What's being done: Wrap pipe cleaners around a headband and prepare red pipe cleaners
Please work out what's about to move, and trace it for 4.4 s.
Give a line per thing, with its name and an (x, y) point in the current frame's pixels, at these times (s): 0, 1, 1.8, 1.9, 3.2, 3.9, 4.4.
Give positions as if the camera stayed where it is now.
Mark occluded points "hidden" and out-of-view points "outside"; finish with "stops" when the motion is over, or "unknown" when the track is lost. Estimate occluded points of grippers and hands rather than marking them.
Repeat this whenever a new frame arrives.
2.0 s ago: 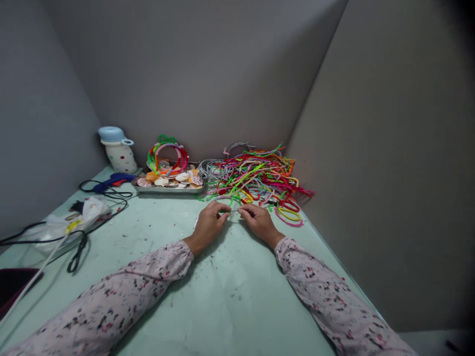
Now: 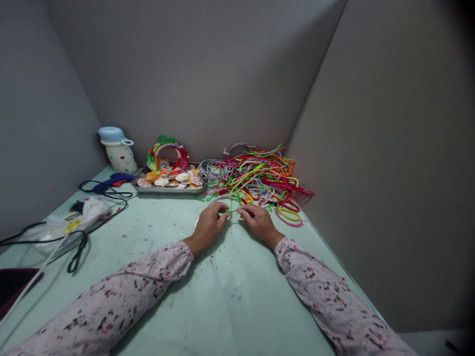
green pipe cleaner: (232, 207) (234, 210) (234, 212) (234, 212) (233, 215) stops

